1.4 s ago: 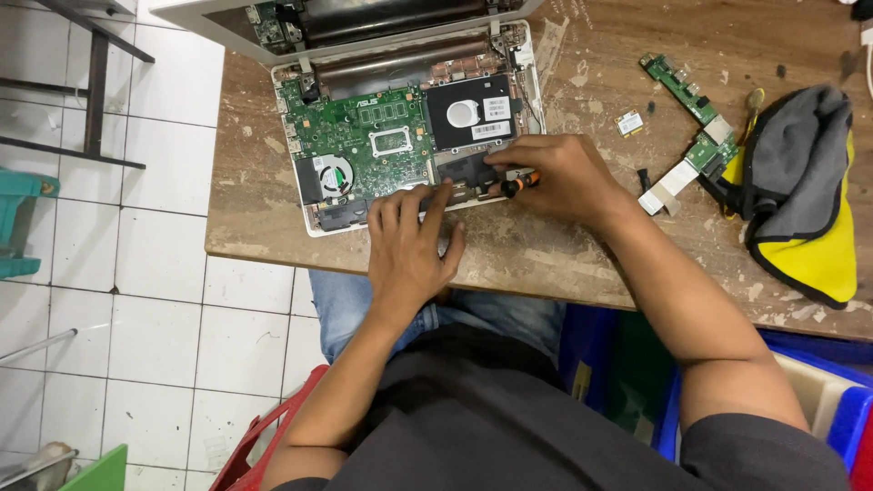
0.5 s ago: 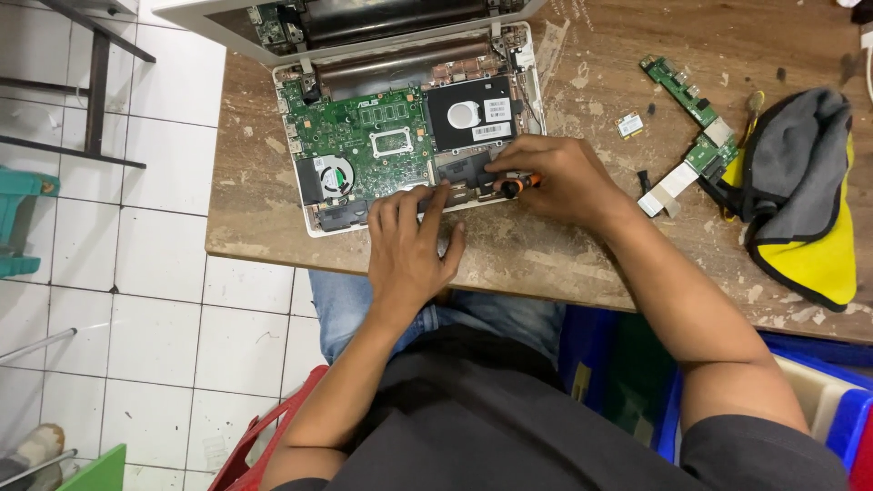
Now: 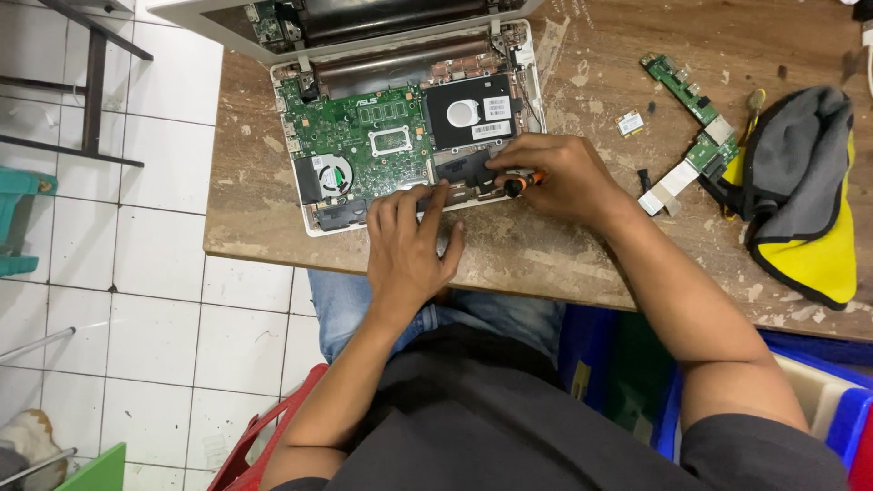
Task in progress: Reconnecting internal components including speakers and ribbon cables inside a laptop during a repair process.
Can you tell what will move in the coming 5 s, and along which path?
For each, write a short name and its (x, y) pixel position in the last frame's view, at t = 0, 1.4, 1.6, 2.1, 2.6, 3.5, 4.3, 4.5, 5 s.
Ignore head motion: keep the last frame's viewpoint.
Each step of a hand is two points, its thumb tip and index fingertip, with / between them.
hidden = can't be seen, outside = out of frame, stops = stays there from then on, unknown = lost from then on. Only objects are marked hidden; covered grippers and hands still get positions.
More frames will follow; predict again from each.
orange and black screwdriver: (528, 181) (529, 177) (529, 176) (524, 179) (523, 171) (500, 190) (487, 195) (483, 194) (480, 197)
left hand: (458, 223)/(445, 186) (462, 224)/(449, 184) (467, 224)/(453, 184) (468, 225)/(460, 181) (463, 234)/(453, 190) (458, 229)/(441, 184) (429, 243)/(397, 202) (431, 244)/(396, 201) (417, 232)/(399, 198)
right hand: (498, 181)/(490, 168) (509, 185)/(491, 170) (507, 184)/(492, 169) (507, 187)/(488, 175) (498, 193)/(490, 164) (490, 194)/(476, 181) (489, 199)/(473, 189) (488, 196)/(473, 188) (486, 200)/(466, 186)

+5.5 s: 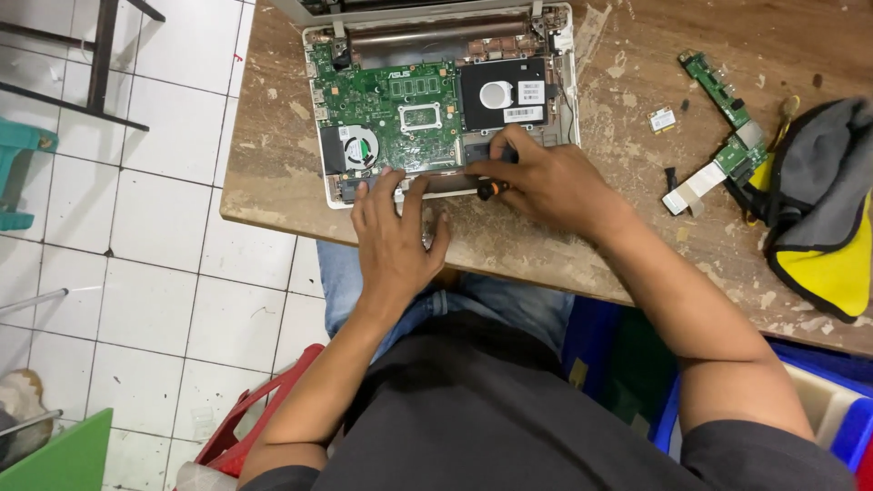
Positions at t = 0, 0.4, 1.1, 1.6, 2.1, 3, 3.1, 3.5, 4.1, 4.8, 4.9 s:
orange and black screwdriver: (496, 188) (495, 188) (566, 154) (601, 131) (587, 139) (600, 124) (605, 118) (630, 112) (639, 114) stops
small green circuit board with ribbon cable: (737, 127) (737, 127) (737, 127) (737, 127) (737, 127) (737, 127) (737, 127) (737, 127) (738, 93) (612, 121) (609, 115)
left hand: (440, 214)/(423, 180) (396, 226)/(357, 183) (408, 226)/(376, 181) (477, 202)/(471, 170) (501, 200)/(488, 156) (515, 201)/(519, 162) (515, 202)/(519, 161) (520, 202)/(525, 161) (525, 202)/(527, 162) (552, 183)/(556, 153) (542, 180)/(543, 142)
right hand: (496, 191)/(474, 173) (497, 194)/(475, 174) (541, 138)/(525, 127) (593, 130)/(570, 102) (572, 134)/(559, 113) (574, 133)/(572, 104) (577, 130)/(586, 105) (602, 127)/(624, 88) (729, 108)/(750, 94) (608, 113)/(604, 74) (601, 111)/(605, 77)

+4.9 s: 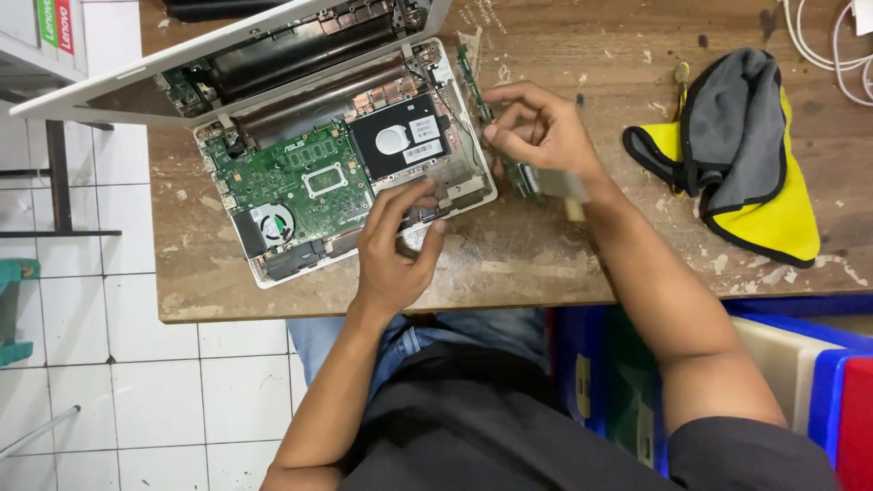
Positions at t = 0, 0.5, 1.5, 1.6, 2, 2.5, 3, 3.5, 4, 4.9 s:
small green circuit board with ribbon cable: (494, 136) (457, 140) (477, 122) (491, 114) (495, 138) (508, 143) (500, 139) (478, 140) (445, 130) (449, 122)
left hand: (440, 218)/(428, 183) (347, 230)/(338, 200) (377, 217)/(368, 188) (376, 216)/(368, 189) (427, 151)/(426, 124) (473, 166)/(476, 161) (481, 171)/(466, 167) (378, 86)/(383, 90) (352, 93)/(356, 93) (434, 170)/(423, 135)
right hand: (486, 133)/(482, 100) (455, 129)/(464, 108) (472, 119)/(485, 103) (485, 113)/(496, 96) (493, 128)/(504, 116) (505, 147)/(521, 122) (499, 145)/(512, 122) (474, 138)/(484, 118) (438, 126)/(443, 99) (454, 114)/(456, 88)

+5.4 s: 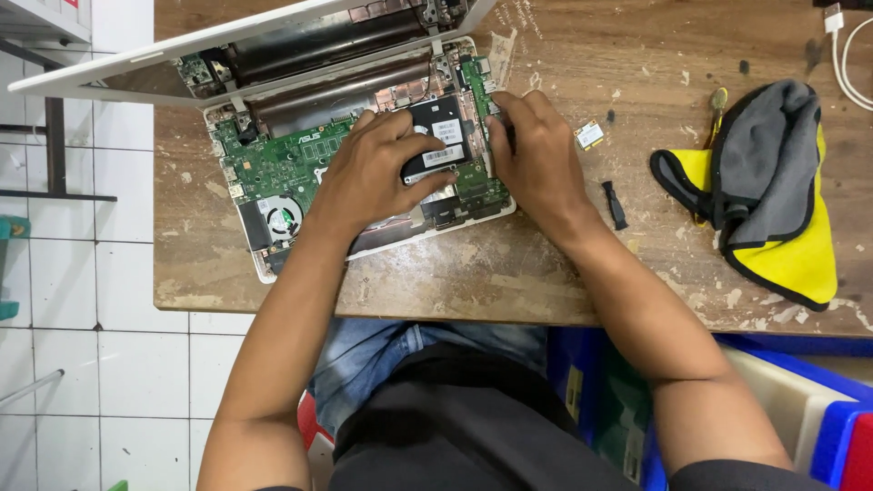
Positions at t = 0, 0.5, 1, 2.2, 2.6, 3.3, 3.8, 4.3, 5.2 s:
left hand: (453, 189)/(442, 150) (463, 229)/(450, 166) (465, 224)/(463, 168) (475, 222)/(457, 167) (476, 220)/(458, 169) (467, 188)/(462, 168) (458, 166)/(452, 150) (454, 163)/(451, 139) (407, 225)/(405, 213)
right hand: (490, 121)/(494, 96) (485, 127)/(486, 116) (493, 135)/(478, 93) (495, 130)/(485, 105) (506, 133)/(487, 109) (493, 130)/(485, 108) (486, 134)/(483, 105) (492, 134)/(477, 108) (471, 155)/(467, 157)

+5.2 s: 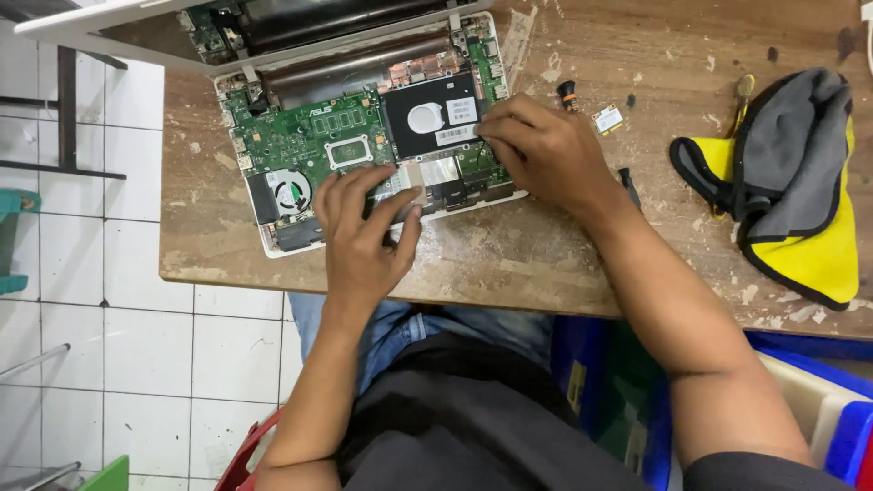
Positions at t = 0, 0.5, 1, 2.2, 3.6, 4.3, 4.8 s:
left hand: (417, 204)/(416, 191) (387, 205)/(385, 191) (375, 208)/(377, 188) (388, 210)/(397, 179) (390, 185)/(379, 176) (389, 184)/(385, 168) (390, 191)/(386, 171)
right hand: (485, 134)/(481, 135) (459, 160)/(453, 147) (402, 194)/(390, 174) (418, 181)/(400, 156) (413, 189)/(407, 185) stops

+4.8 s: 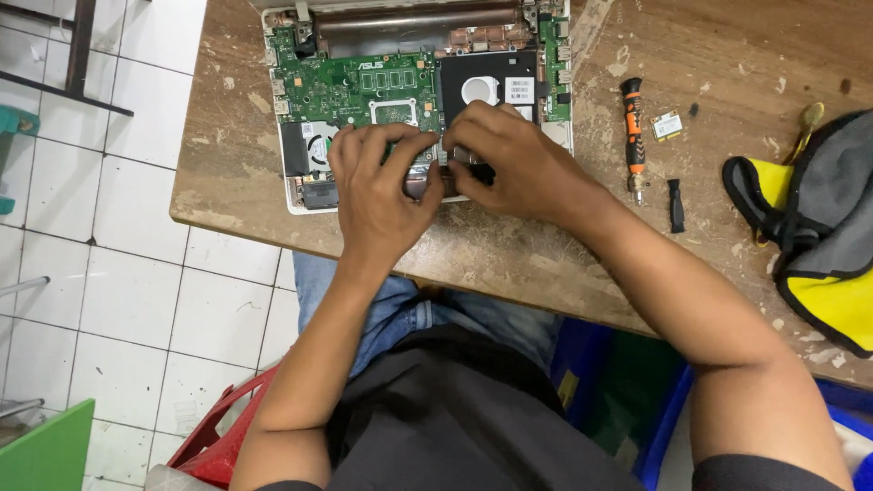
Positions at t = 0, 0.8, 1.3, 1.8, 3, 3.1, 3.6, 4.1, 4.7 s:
left hand: (432, 164)/(433, 141) (431, 164)/(436, 151) (430, 163)/(435, 156) (428, 162)/(436, 156) (423, 171)/(434, 149) (423, 171)/(432, 151) (425, 172)/(431, 161) (427, 172)/(432, 162) (422, 177)/(440, 163)
right hand: (453, 166)/(449, 155) (454, 169)/(456, 157) (455, 168)/(452, 155) (456, 171)/(452, 160) (456, 171)/(431, 119) (456, 170)/(431, 124) (456, 172)/(434, 140) (453, 160)/(437, 140) (457, 160)/(437, 133)

